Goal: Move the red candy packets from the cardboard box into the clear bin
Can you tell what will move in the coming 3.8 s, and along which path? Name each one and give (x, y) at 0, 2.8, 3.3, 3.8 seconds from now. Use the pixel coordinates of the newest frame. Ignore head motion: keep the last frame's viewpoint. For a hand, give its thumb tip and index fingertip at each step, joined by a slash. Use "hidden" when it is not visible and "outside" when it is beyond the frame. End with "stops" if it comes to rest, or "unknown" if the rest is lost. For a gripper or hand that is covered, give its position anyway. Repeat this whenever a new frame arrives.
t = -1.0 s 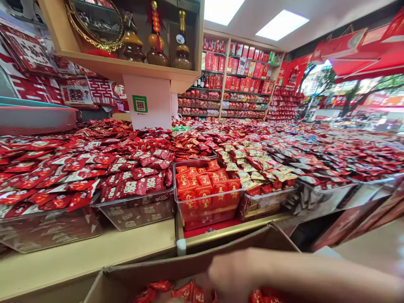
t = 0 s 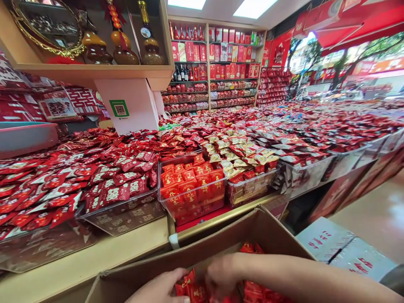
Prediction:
right hand: outside (208, 158)/(207, 160) unknown

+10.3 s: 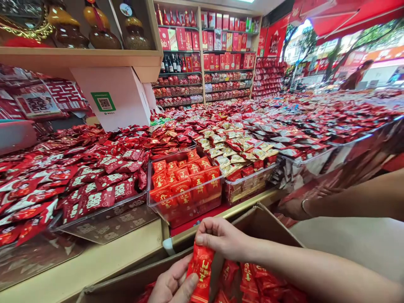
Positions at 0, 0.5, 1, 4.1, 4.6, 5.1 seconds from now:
bunch of red candy packets: (201, 271) (199, 270) (186, 260) hidden hidden hidden
right hand: (196, 240)/(200, 244) (199, 240)/(202, 244) (198, 287)/(199, 282) (188, 251)/(186, 255) unknown

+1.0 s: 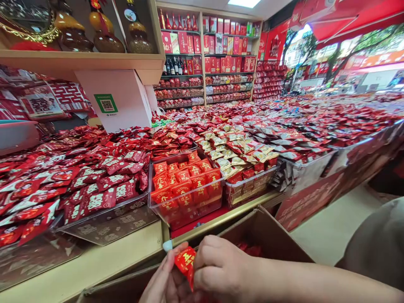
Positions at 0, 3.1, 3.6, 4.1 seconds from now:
right hand: (199, 290)/(199, 286) (189, 254)/(187, 258) unknown

